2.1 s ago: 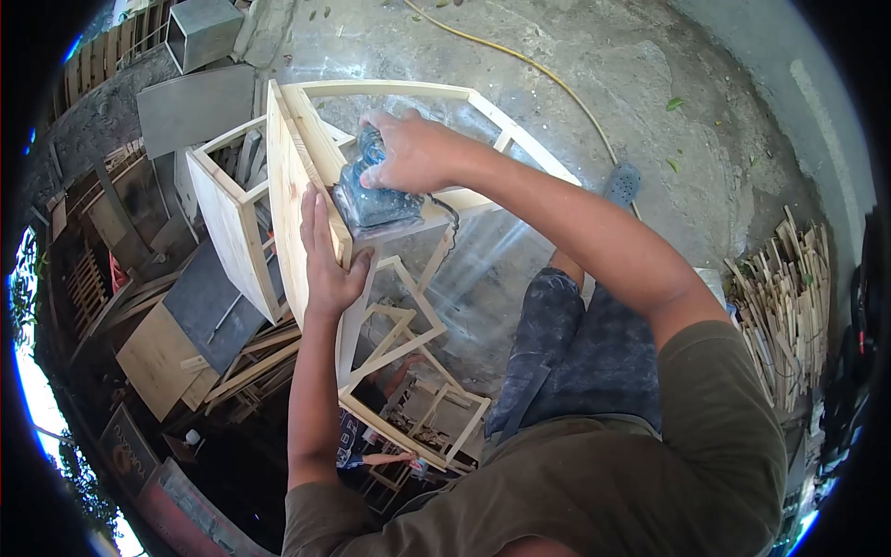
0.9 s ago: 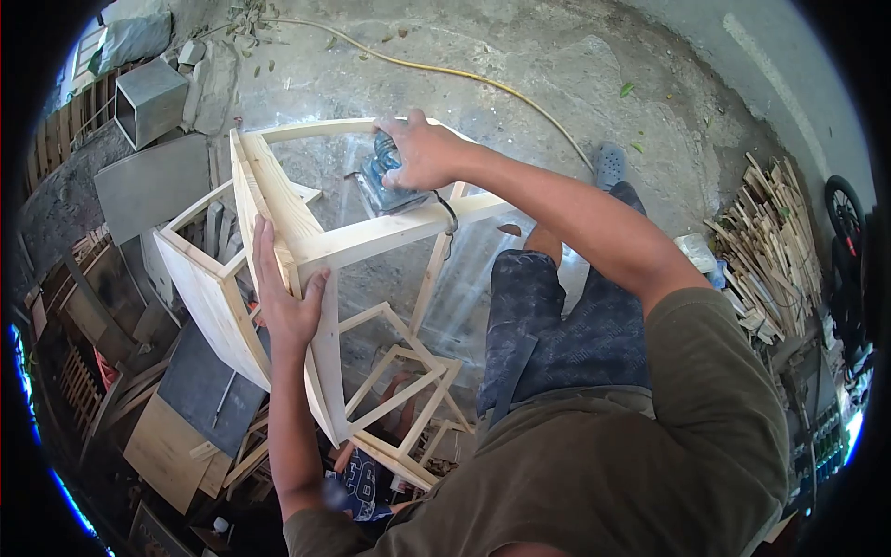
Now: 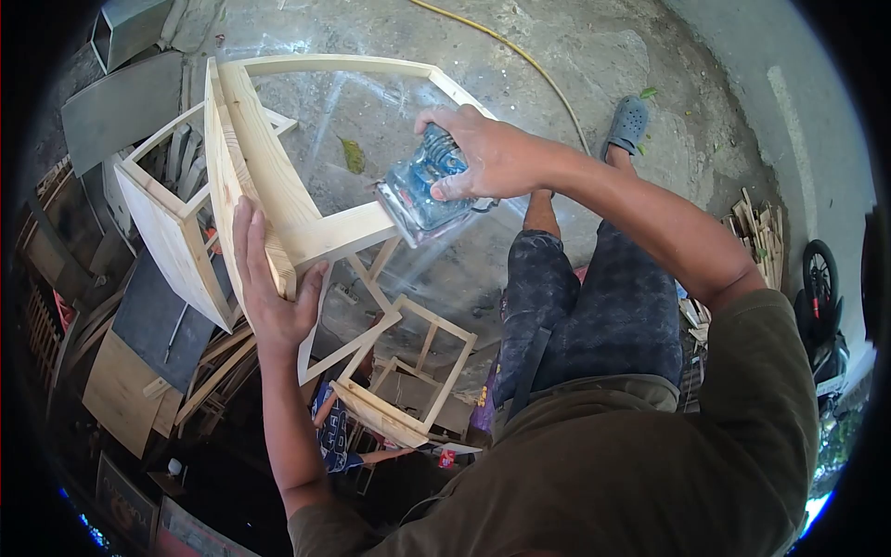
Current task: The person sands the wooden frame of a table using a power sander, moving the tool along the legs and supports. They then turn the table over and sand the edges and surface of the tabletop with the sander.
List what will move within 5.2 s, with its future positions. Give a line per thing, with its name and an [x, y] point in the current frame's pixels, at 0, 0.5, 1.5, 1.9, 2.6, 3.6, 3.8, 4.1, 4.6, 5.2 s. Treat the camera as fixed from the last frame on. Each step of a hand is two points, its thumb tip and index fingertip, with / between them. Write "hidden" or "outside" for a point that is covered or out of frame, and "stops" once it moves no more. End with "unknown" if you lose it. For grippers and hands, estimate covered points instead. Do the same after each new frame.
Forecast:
blue power sander: [429, 192] [436, 181] [534, 163] [527, 147] [311, 181] [561, 145] [585, 103] [665, 18] outside outside
pine wood table: [306, 234] [309, 239] [296, 246] [298, 244] [331, 225] [310, 244] [328, 242] [306, 236] [333, 297] [329, 327]
left hand: [314, 262]/[259, 210] [305, 261]/[249, 206] [272, 232]/[209, 181] [271, 227]/[209, 174] [288, 240]/[216, 188] [281, 237]/[218, 199] [310, 258]/[250, 227] [373, 308]/[310, 287] [499, 337]/[515, 308] [576, 256]/[586, 237]
right hand: [439, 194]/[426, 133] [441, 189]/[436, 133] [536, 160]/[538, 133] [530, 145]/[527, 120] [321, 188]/[288, 108] [557, 147]/[562, 118] [586, 111]/[601, 82] [671, 12]/[705, 31] outside outside

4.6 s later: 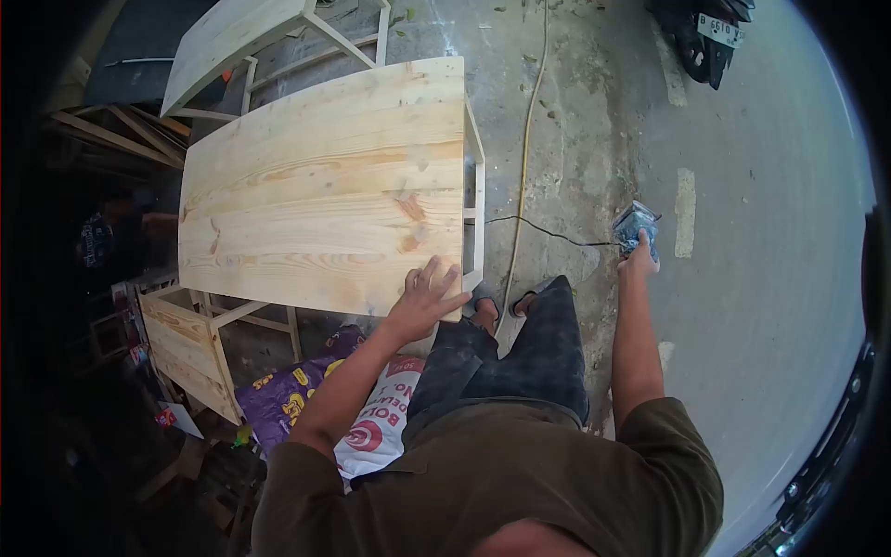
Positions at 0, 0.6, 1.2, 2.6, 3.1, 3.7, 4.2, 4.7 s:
blue power sander: [635, 227] [580, 167] [572, 126] [188, 48] [209, 50] [117, 111] [91, 204] [121, 331]
pine wood table: [334, 195] [306, 206] [261, 212] [85, 253] [85, 253] [132, 239] [129, 280] [197, 283]
left hand: [431, 311]/[467, 298] [522, 296]/[523, 297] [356, 253]/[363, 243] unknown
right hand: [638, 230]/[651, 246] [583, 161]/[610, 161] [572, 123]/[598, 113] [184, 46]/[200, 7] [203, 46]/[214, 14] [122, 109]/[109, 82] [90, 206]/[73, 182] [119, 327]/[99, 296]

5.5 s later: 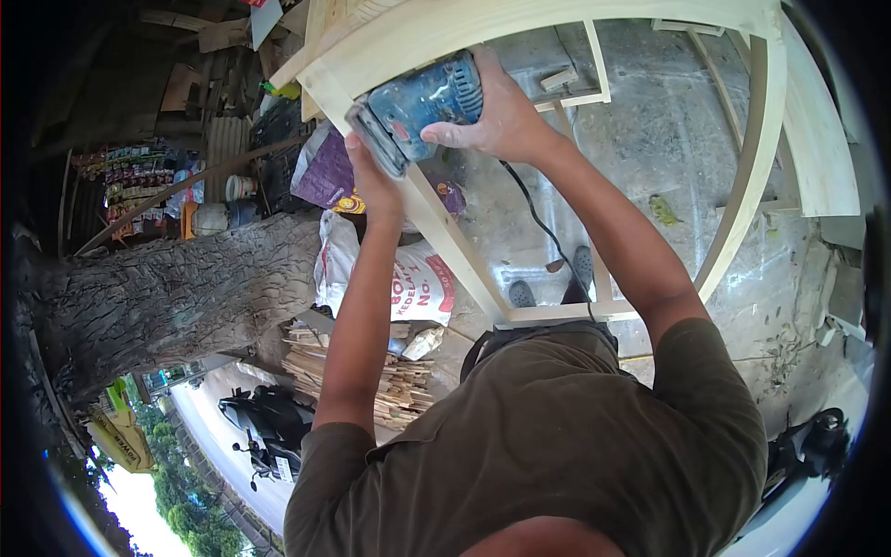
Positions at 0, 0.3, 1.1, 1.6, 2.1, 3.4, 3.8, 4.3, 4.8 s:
blue power sander: [415, 111] [455, 177] [516, 279] [519, 277] [507, 261] [417, 142] [548, 334] [659, 315] [481, 294]
pine wood table: [557, 104] [575, 110] [534, 207] [530, 192] [561, 183] [561, 213] [535, 201] [540, 186] [530, 175]
left hand: [344, 138]/[371, 114] [331, 114]/[363, 101] [323, 92]/[386, 106] [324, 94]/[383, 107] [322, 124]/[394, 125] [340, 129]/[372, 99] [364, 82]/[342, 76] [461, 196]/[432, 177] [449, 193]/[464, 199]
right hand: [425, 139]/[459, 42] [463, 198]/[499, 135] [521, 270]/[535, 258] [523, 269]/[548, 260] [517, 252]/[533, 238] [430, 124]/[450, 70] [546, 349]/[596, 324] [645, 328]/[695, 338] [471, 317]/[491, 298]

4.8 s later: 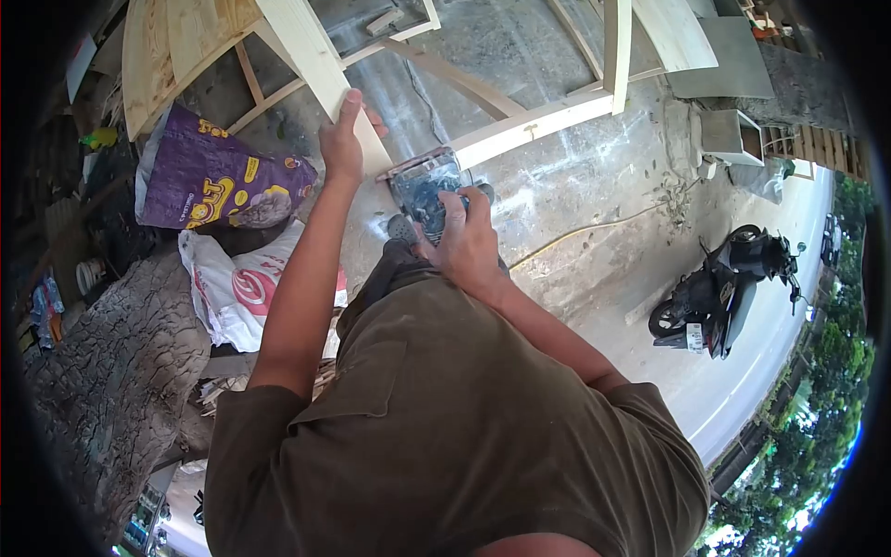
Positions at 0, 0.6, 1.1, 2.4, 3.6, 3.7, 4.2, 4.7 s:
blue power sander: [429, 195] [624, 128] [602, 145] [652, 84] [654, 76] [652, 85] outside hidden
pine wood table: [432, 63] [460, 58] [476, 57] outside [417, 12] [425, 12] outside outside
left hand: [354, 94]/[363, 107] [408, 129]/[358, 117] [508, 167]/[474, 160] [596, 136]/[570, 123] [474, 107]/[459, 107] [478, 113]/[462, 112] [528, 153]/[501, 140] [610, 158]/[588, 151]
right hand: [423, 232]/[449, 189] [621, 132]/[654, 138] [595, 162]/[632, 148] [645, 100]/[678, 86] [649, 95]/[684, 78] [648, 106]/[681, 88] [699, 12]/outside unknown

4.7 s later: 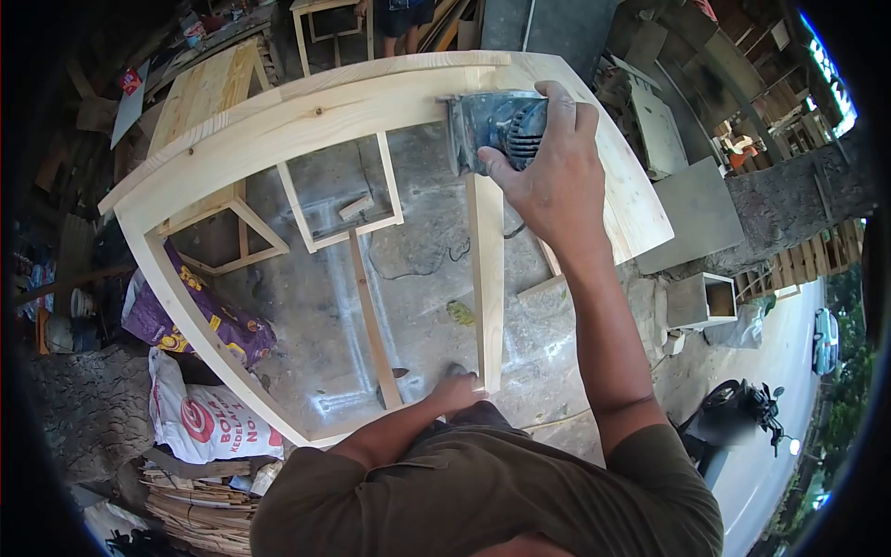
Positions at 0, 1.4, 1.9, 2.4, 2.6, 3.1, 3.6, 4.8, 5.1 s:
blue power sander: [497, 131] [516, 370] [563, 256] [587, 221] [573, 253] [525, 283] [532, 227] [564, 232] [551, 237]
pine wood table: [327, 123] [474, 207] [459, 155] [387, 200] [342, 191] [336, 168] [330, 166] [336, 187] [334, 193]
left hand: [487, 396]/[470, 386] [491, 160]/[470, 161] [467, 176]/[462, 197] [467, 237]/[487, 241] [484, 305]/[497, 318] [491, 351]/[500, 363] [475, 335]/[491, 337] [152, 333]/[177, 324] [154, 342]/[177, 332]
right hand: [496, 154]/[544, 87] [502, 392]/[533, 377] [547, 299]/[560, 262] [567, 250]/[596, 205] [567, 263]/[591, 227] [512, 308]/[548, 262] [528, 247]/[579, 188] [549, 251]/[613, 202] [536, 268]/[596, 205]

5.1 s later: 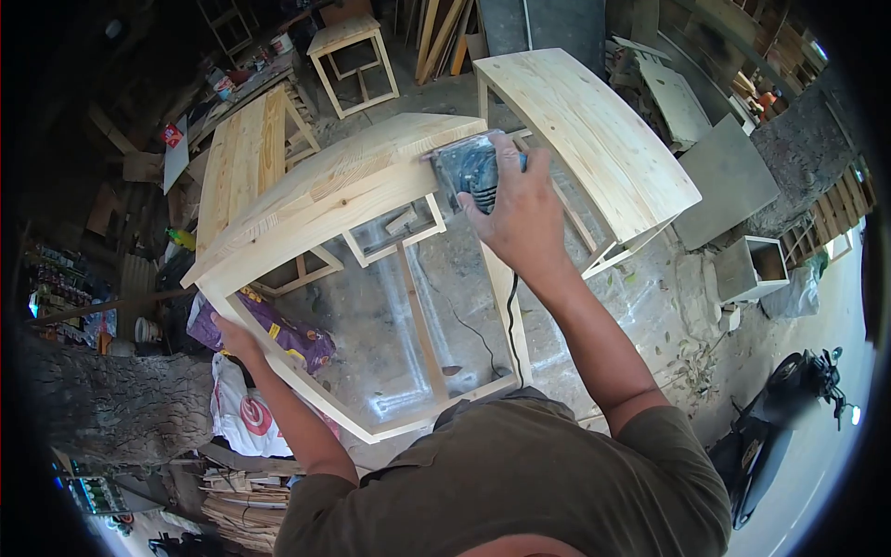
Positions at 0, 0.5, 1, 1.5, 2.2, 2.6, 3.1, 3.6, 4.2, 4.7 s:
blue power sander: [471, 170] [437, 196] [249, 282] [180, 308] [339, 239] [492, 191] [395, 213] [250, 298] [227, 326] [417, 231]
pine wood table: [355, 195] [345, 201] [273, 241] [294, 215] [315, 223] [341, 207] [316, 212] [263, 251] [315, 237] [327, 229]
left hand: [212, 315]/[233, 314] [217, 318]/[235, 310] [228, 306]/[250, 305] [222, 298]/[243, 284] [236, 311]/[255, 310] [218, 311]/[239, 299] [200, 283]/[212, 271] [195, 305]/[219, 275] [204, 308]/[228, 295] [209, 303]/[221, 291]
right hand: [470, 199]/[499, 136] [434, 227]/[460, 167] [259, 305]/[262, 248] [188, 341]/[169, 298] [350, 256]/[358, 203] [494, 199]/[553, 164] [372, 220]/[456, 202] [233, 316]/[292, 287] [217, 339]/[256, 311] [420, 234]/[471, 214]

